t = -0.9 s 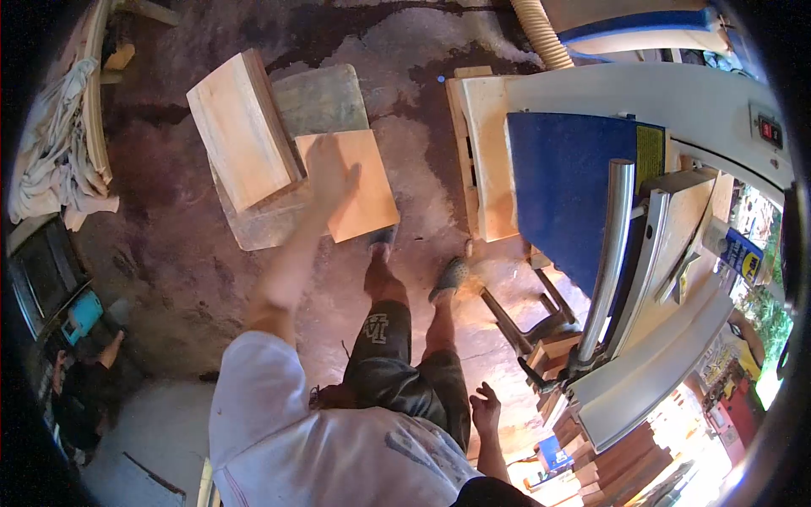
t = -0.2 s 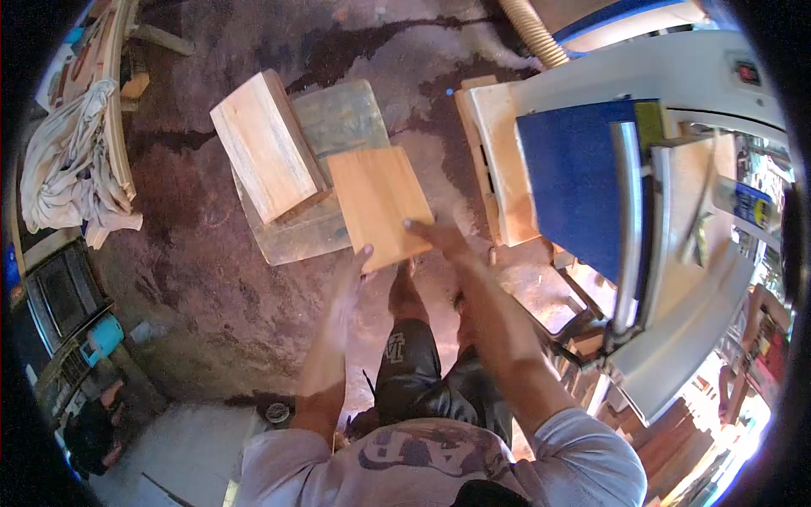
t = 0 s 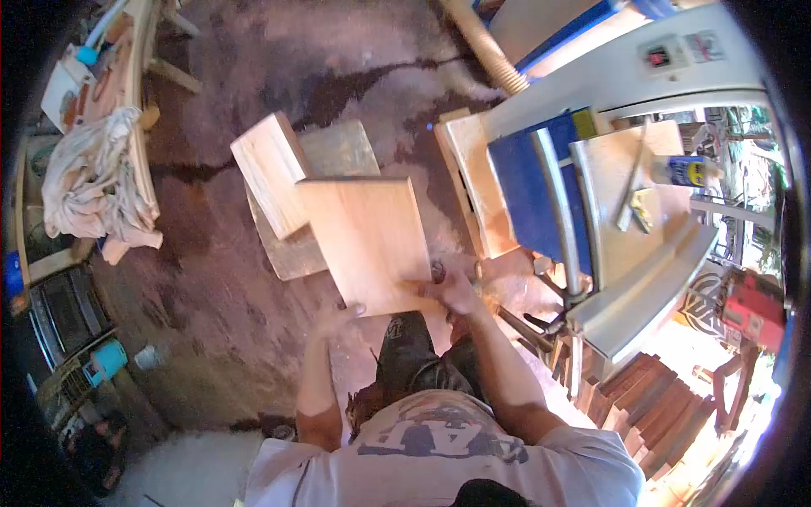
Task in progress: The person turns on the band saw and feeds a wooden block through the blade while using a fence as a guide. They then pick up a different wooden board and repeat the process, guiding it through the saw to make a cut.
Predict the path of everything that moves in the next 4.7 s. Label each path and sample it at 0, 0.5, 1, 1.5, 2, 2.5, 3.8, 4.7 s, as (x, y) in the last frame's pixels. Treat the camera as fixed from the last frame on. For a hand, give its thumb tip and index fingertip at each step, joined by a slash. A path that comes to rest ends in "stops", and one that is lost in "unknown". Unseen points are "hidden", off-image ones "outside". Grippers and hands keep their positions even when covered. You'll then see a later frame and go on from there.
reddish-brown wooden block: (369, 243) (474, 308) (646, 407) (648, 345) (669, 334) (669, 333) (676, 325) (680, 319)
left hand: (362, 298)/(356, 282) (232, 357)/(300, 278) (582, 497)/(647, 431) (603, 403)/(645, 365) (626, 381)/(667, 340) (626, 379)/(664, 334) (642, 375)/(678, 333) (651, 370)/(683, 324)
right hand: (407, 282)/(411, 256) (525, 377)/(537, 390) (550, 461)/(642, 421) (587, 371)/(644, 356) (605, 357)/(663, 341) (607, 357)/(666, 338) (614, 345)/(665, 323) (618, 338)/(670, 319)

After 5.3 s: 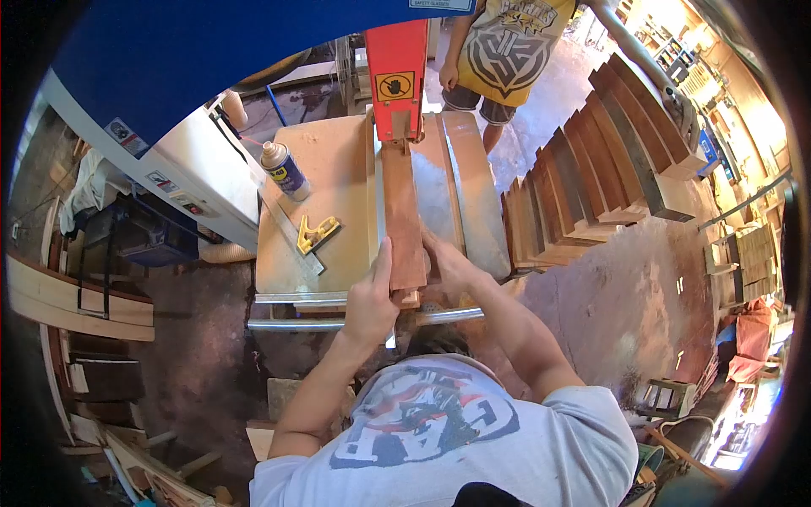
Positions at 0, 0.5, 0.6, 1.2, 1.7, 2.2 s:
reddish-brown wooden block: (402, 213) (402, 206) (401, 205) (401, 194) (400, 187) (398, 182)
left hand: (405, 290)/(383, 238) (409, 273)/(382, 221) (411, 270)/(383, 218) (413, 255)/(380, 203) (412, 246)/(379, 193) (411, 236)/(380, 187)
right hand: (414, 289)/(413, 213) (411, 274)/(416, 198) (411, 269)/(416, 195) (411, 254)/(411, 185) (408, 250)/(406, 181) (410, 241)/(408, 173)

